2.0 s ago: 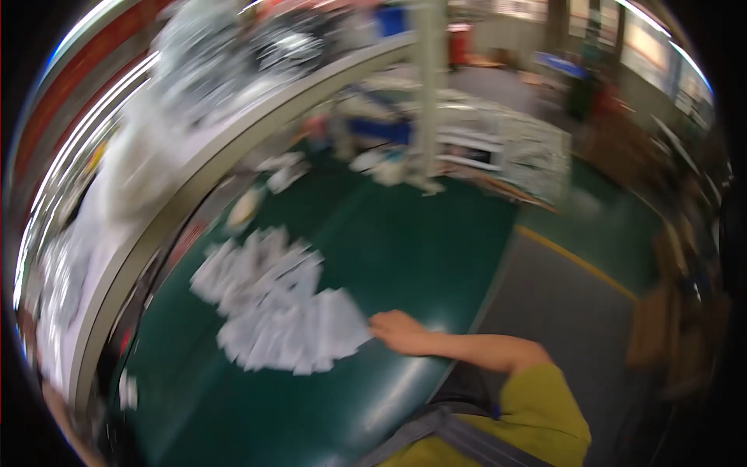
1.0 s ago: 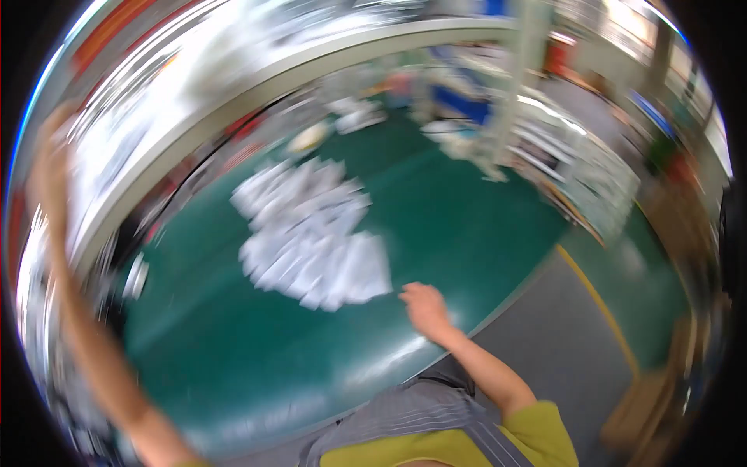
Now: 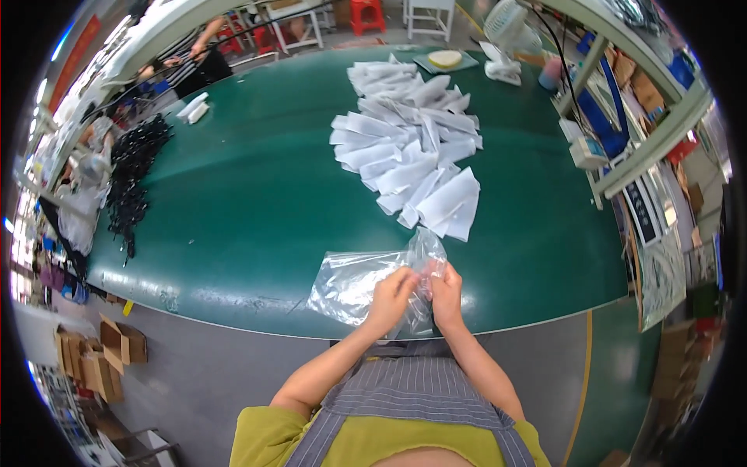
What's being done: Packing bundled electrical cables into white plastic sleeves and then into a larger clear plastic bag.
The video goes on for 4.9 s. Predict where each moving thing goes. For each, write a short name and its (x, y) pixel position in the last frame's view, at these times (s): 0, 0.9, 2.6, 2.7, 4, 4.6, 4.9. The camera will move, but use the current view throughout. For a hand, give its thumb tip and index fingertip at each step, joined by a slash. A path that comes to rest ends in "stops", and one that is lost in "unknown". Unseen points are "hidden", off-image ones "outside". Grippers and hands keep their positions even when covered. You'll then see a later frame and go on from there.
empty clear plastic bag: (373, 286) (314, 224) (126, 176) (160, 184) (569, 166) (589, 163) (589, 175)
clear bag filled with white sleeves: outside outside outside outside (295, 263) (295, 263) (300, 270)
left hand: (416, 280)/(413, 272) (286, 171)/(288, 163) (131, 223)/(131, 196) (161, 234)/(164, 213) (492, 245)/(490, 231) (345, 291)/(344, 273) (315, 321)/(296, 298)
right hand: (429, 266)/(427, 273) (357, 286)/(337, 279) unknown

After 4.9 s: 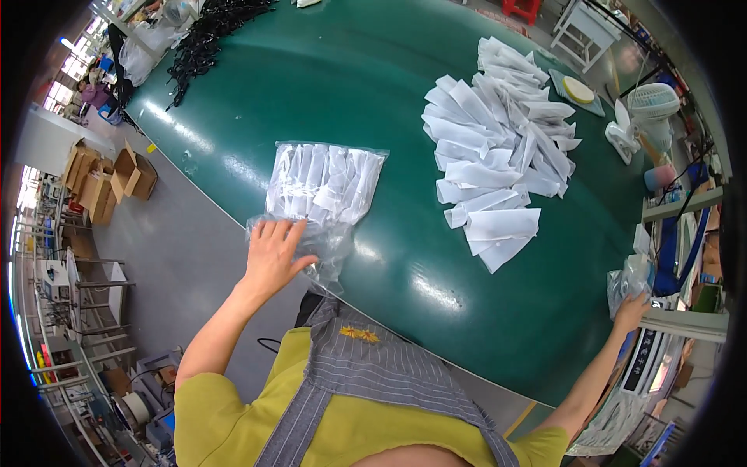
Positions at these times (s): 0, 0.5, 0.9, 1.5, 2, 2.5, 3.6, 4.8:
clear bag filled with white sleeves: (321, 198) (314, 177) (338, 156) (332, 169) stops
bunch of white sleeved cables: hidden hidden (490, 227) (483, 240) (469, 251) (469, 253) (444, 285) (445, 261)
left hand: (307, 255)/(302, 224) (322, 203)/(330, 191) (342, 184)/(345, 172) (466, 259)/(477, 255) (435, 251)/(437, 248) (396, 303)/(414, 300) (429, 304)/(455, 282) (439, 296)/(443, 254)
right hand: (634, 294)/(649, 286) (622, 285)/(623, 285) (621, 288)/(628, 282) (503, 230)/(509, 222) (501, 281)/(514, 273) (439, 306)/(442, 291) (492, 265)/(495, 247) (444, 300)/(467, 283)

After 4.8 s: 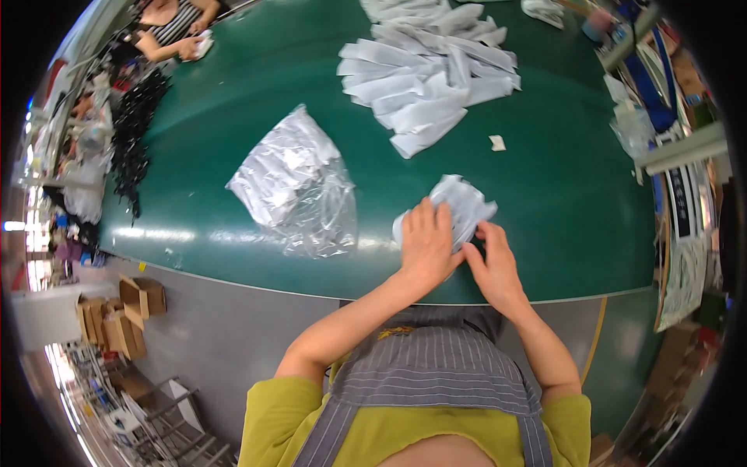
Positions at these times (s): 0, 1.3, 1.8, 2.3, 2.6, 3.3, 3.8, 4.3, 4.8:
clear bag filled with white sleeves: (294, 183) (274, 195) (282, 168) (292, 184) stops
bunch of white sleeved cables: (449, 212) (342, 268) (282, 166) hidden hidden hidden hidden hidden hidden
bunch of white sleeved cables: hidden (424, 118) (424, 118) (418, 120) (452, 151) (402, 245) (433, 246) (442, 256) (437, 245)
left hand: (463, 248)/(443, 206) (333, 253)/(331, 240) (266, 237)/(260, 224) (422, 168)/(414, 135) (418, 194)/(420, 188) (362, 242)/(366, 227) (419, 259)/(432, 248) (436, 272)/(451, 243) (438, 270)/(451, 241)
right hand: (468, 249)/(481, 222) (325, 256)/(315, 209) (273, 167)/(275, 137) (423, 110)/(422, 98) (469, 159)/(476, 141) (402, 223)/(398, 214) (449, 234)/(447, 233) (426, 203)/(415, 188) (430, 153)/(431, 142)

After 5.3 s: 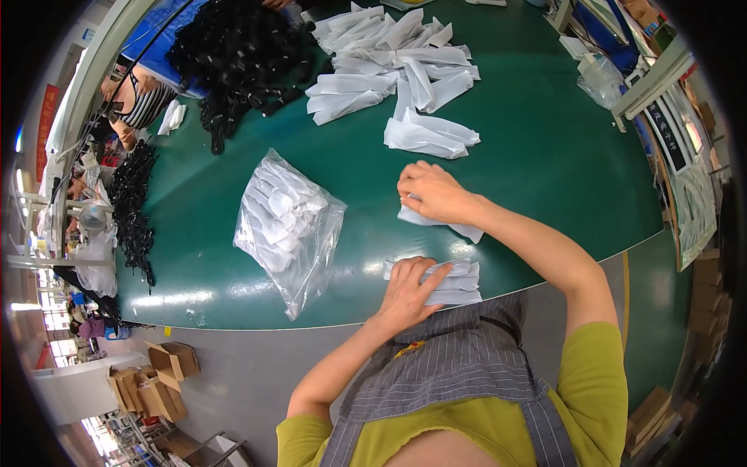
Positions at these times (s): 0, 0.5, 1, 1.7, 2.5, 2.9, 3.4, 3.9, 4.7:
clear bag filled with white sleeves: (288, 226) (288, 226) (288, 226) (288, 226) (288, 226) (288, 226) (276, 245) (304, 235) (303, 241)
bunch of white sleeved cables: (437, 281) (434, 280) (432, 276) (433, 252) (429, 209) (441, 230) (294, 253) (296, 248) hidden
left hand: (437, 304)/(445, 261) (438, 300)/(442, 260) (437, 300)/(439, 259) (443, 284)/(444, 245) (450, 234)/(416, 196) (377, 288)/(353, 258) (319, 294)/(308, 281) (355, 310)/(351, 298) (422, 168)/(434, 137)
right hand: (403, 199)/(405, 196) (392, 215)/(398, 212) (452, 226)/(438, 205) (453, 232)/(444, 218) (454, 241)/(464, 205) (444, 248)/(426, 197) (285, 285)/(268, 241) (288, 274)/(271, 236) (423, 92)/(403, 88)

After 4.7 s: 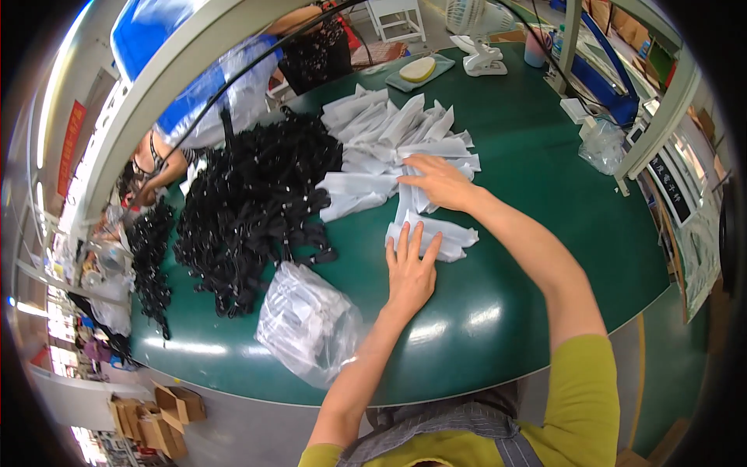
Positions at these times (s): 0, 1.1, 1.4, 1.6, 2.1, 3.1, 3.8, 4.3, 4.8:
bunch of white sleeved cables: (432, 237) (424, 357) (423, 341) (430, 344) (439, 342) (451, 361) (435, 336) (317, 339) (347, 336)
left hand: (424, 262)/(434, 234) (415, 368)/(420, 354) (435, 360)/(444, 345) (438, 356)/(439, 344) (447, 358)/(444, 334) (448, 385)/(446, 339) (432, 383)/(412, 351) (336, 381)/(338, 369) (352, 394)/(356, 378)
right hand: (425, 184)/(406, 180) (413, 325)/(414, 315) (453, 331)/(446, 316) (452, 328)/(448, 321) (462, 320)/(453, 311) (447, 294)/(437, 278) (463, 363)/(445, 325) (353, 359)/(325, 328) (372, 348)/(360, 316)

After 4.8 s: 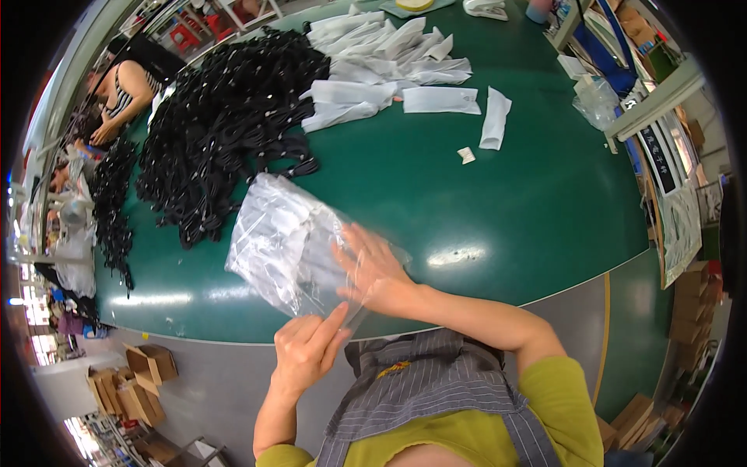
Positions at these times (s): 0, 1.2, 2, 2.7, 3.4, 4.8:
clear bag filled with white sleeves: (298, 248) (308, 250) (308, 250) (308, 250) (308, 250) (310, 258)
white sleeved cable: (495, 118) (429, 183) (458, 271) (465, 280) (475, 296) hidden
white sleeved cable: (441, 100) (423, 117) (463, 257) (468, 267) (477, 283) hidden
bunch of white sleeved cables: hidden (414, 71) (478, 162) (474, 177) stops
left hand: (341, 325)/(348, 304) (445, 193)/(452, 176) (471, 275)/(475, 262) (474, 294)/(487, 269) (483, 303)/(488, 268) (352, 333)/(353, 332)
right hand: (356, 273)/(345, 234) (447, 133)/(437, 125) (483, 165)/(481, 146) (508, 247)/(502, 237) (526, 179)/(516, 161) (322, 324)/(314, 291)

